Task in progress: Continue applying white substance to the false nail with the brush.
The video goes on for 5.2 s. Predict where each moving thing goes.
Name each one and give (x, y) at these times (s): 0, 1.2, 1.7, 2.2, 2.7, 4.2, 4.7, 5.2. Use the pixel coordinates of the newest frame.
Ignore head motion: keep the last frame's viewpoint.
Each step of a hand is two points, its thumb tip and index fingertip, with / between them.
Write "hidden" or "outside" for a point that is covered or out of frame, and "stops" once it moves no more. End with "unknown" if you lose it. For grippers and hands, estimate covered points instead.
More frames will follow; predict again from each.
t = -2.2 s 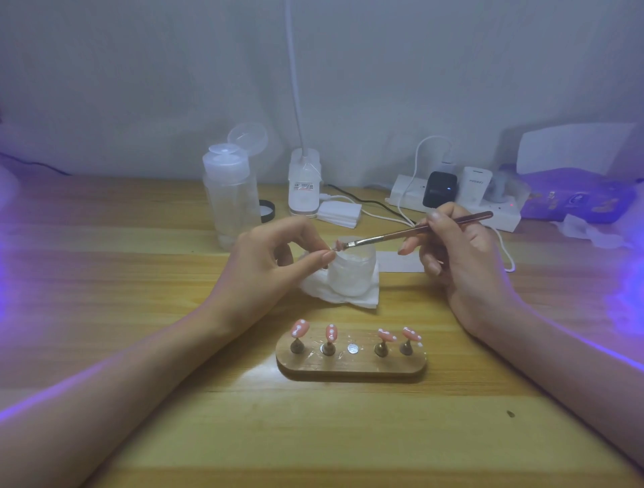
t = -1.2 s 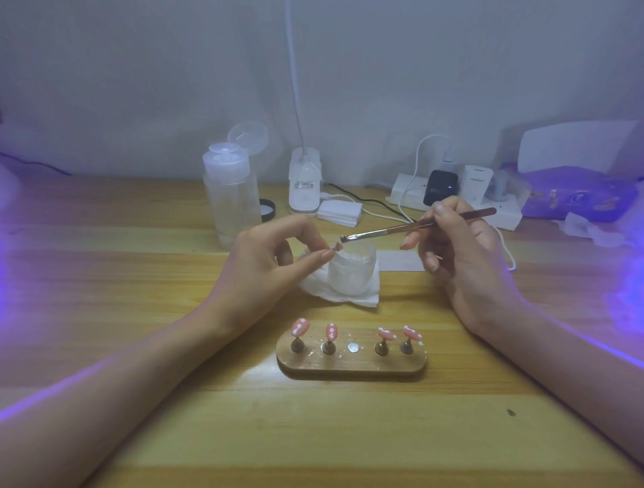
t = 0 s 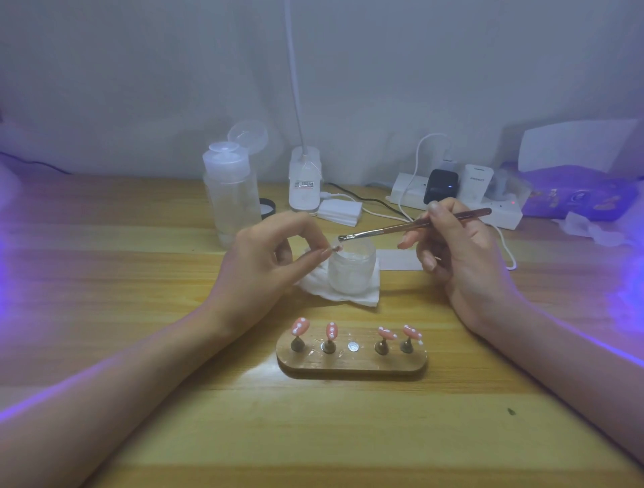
thin brown nail brush: (415, 224) (419, 224) (414, 228) (414, 228) (435, 227) (416, 229) (417, 230) (420, 225)
right hand: (429, 198)/(431, 220) (433, 200)/(433, 221) (426, 206)/(427, 226) (427, 205)/(429, 226) (446, 203)/(449, 221) (438, 200)/(432, 224) (431, 202)/(432, 228) (436, 199)/(436, 224)

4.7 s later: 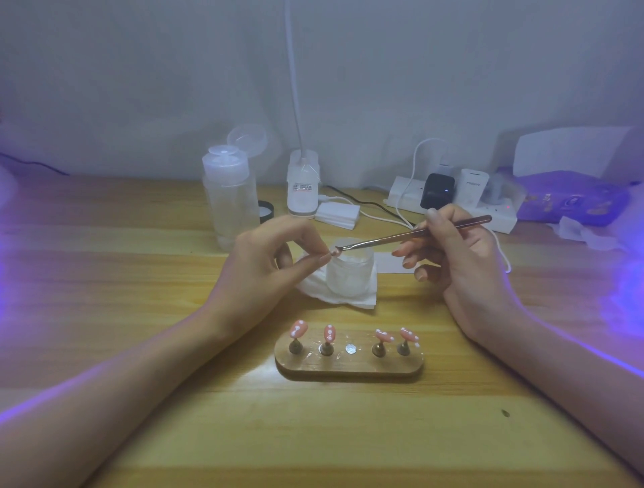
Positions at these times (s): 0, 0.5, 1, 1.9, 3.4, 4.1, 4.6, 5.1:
thin brown nail brush: (415, 233) (417, 229) (417, 234) (425, 233) (432, 228) (397, 227) (425, 228) (423, 227)
pink and white false nail on a metal holder: (336, 252) (336, 252) (336, 250) (368, 280) (351, 337) stops
pink and white false nail on a metal holder: (382, 338) (382, 338) (382, 338) (382, 338) (354, 246) (317, 227) (326, 240) (332, 245)
left hand: (327, 258)/(320, 261) (328, 258)/(319, 261) (328, 256)/(320, 264) (371, 290)/(364, 286) (359, 256)/(356, 260) (316, 240)/(315, 239) (319, 250)/(325, 249) (324, 253)/(324, 256)
right hand: (428, 206)/(429, 232) (432, 203)/(432, 228) (427, 211)/(427, 233) (436, 210)/(435, 231) (445, 204)/(445, 224) (387, 206)/(399, 229) (438, 200)/(438, 219) (438, 203)/(435, 221)

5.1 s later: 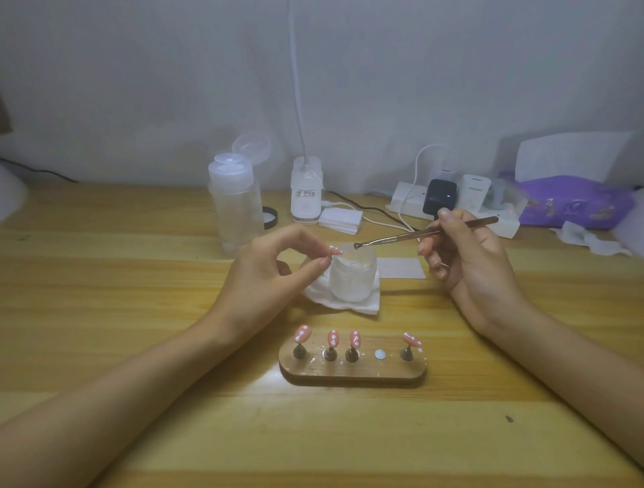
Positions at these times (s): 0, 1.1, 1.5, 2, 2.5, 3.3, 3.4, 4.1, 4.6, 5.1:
thin brown nail brush: (426, 232) (412, 236) (412, 238) (411, 238) (417, 236) (414, 237) (417, 238) (406, 226) (422, 234) (416, 240)
right hand: (440, 209)/(437, 227) (427, 212)/(426, 231) (425, 215)/(424, 234) (426, 214)/(427, 232) (430, 213)/(431, 230) (425, 215)/(426, 234) (430, 215)/(429, 234) (402, 202)/(407, 229) (439, 210)/(433, 231) (429, 216)/(425, 235)

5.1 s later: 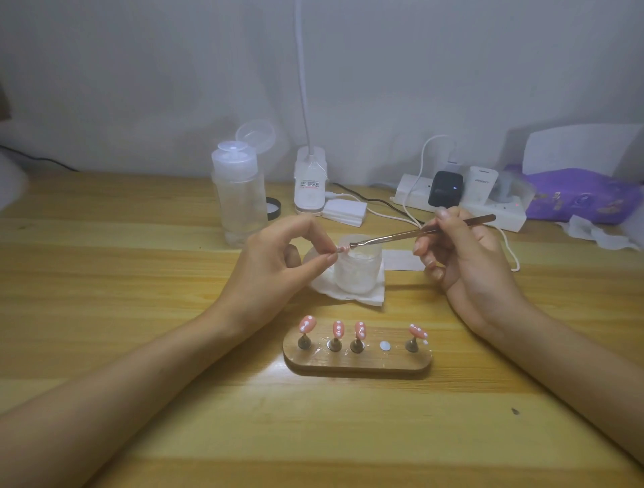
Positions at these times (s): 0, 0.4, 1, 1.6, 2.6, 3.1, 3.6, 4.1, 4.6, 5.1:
thin brown nail brush: (423, 231) (419, 229) (415, 231) (416, 231) (423, 230) (422, 233) (423, 228) (426, 231) (431, 231) (452, 219)
right hand: (436, 207)/(432, 227) (437, 203)/(433, 224) (431, 206)/(429, 225) (432, 207)/(430, 225) (438, 207)/(436, 225) (435, 210)/(434, 227) (439, 203)/(438, 224) (441, 206)/(441, 226) (443, 205)/(443, 225) (467, 197)/(466, 216)

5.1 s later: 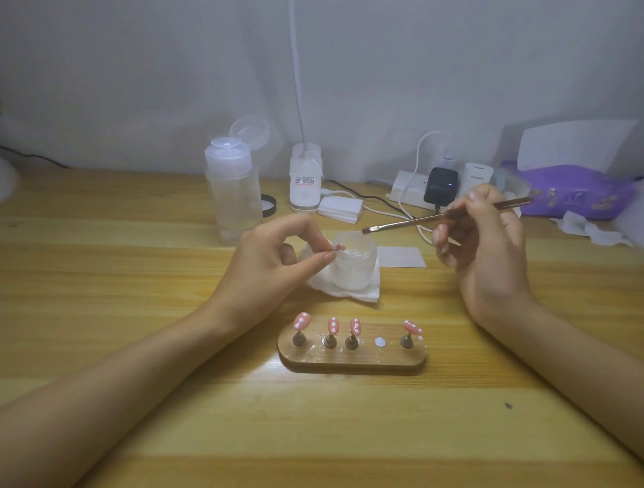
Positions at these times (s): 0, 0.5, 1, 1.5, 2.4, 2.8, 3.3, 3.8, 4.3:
thin brown nail brush: (447, 215) (419, 224) (417, 226) (417, 223) (423, 222) (421, 223) (420, 226) (460, 217) (462, 227)
right hand: (462, 193)/(460, 212) (437, 197)/(433, 219) (431, 201)/(428, 223) (435, 196)/(430, 219) (438, 198)/(434, 219) (440, 196)/(433, 218) (432, 200)/(429, 222) (472, 189)/(471, 211) (462, 212)/(458, 218)

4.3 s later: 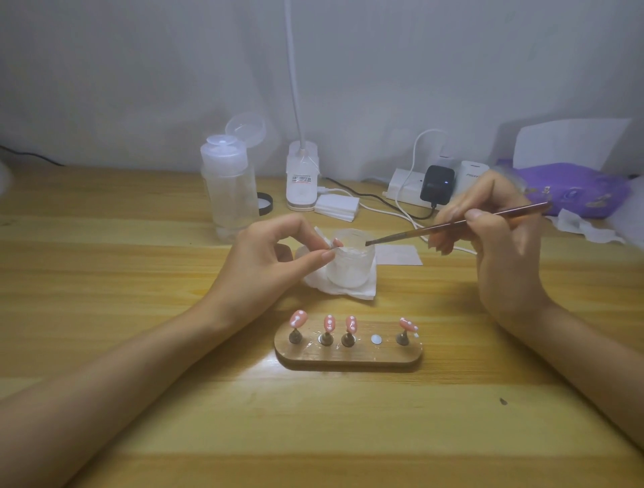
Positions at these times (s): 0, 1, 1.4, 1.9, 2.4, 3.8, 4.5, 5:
thin brown nail brush: (458, 224) (463, 217) (459, 219) (459, 217) (463, 217) (406, 213) (419, 220) (406, 220)
pink and white false nail on a metal holder: (336, 244) (413, 332) (385, 330) hidden hidden (381, 330) stops
pink and white false nail on a metal holder: (406, 326) (406, 326) (406, 326) (408, 327) (425, 300) (318, 223) (334, 240) (336, 241)
left hand: (332, 255)/(320, 260) (424, 344)/(417, 331) (400, 333)/(392, 332) (416, 336)/(401, 326) (419, 286)/(417, 296) (319, 233)/(320, 227) (327, 243)/(320, 245) (328, 249)/(318, 251)
right hand: (458, 210)/(454, 215) (472, 207)/(471, 210) (470, 208)/(467, 210) (470, 205)/(468, 209) (475, 202)/(474, 208) (411, 181)/(422, 207) (436, 192)/(438, 213) (428, 193)/(428, 216)

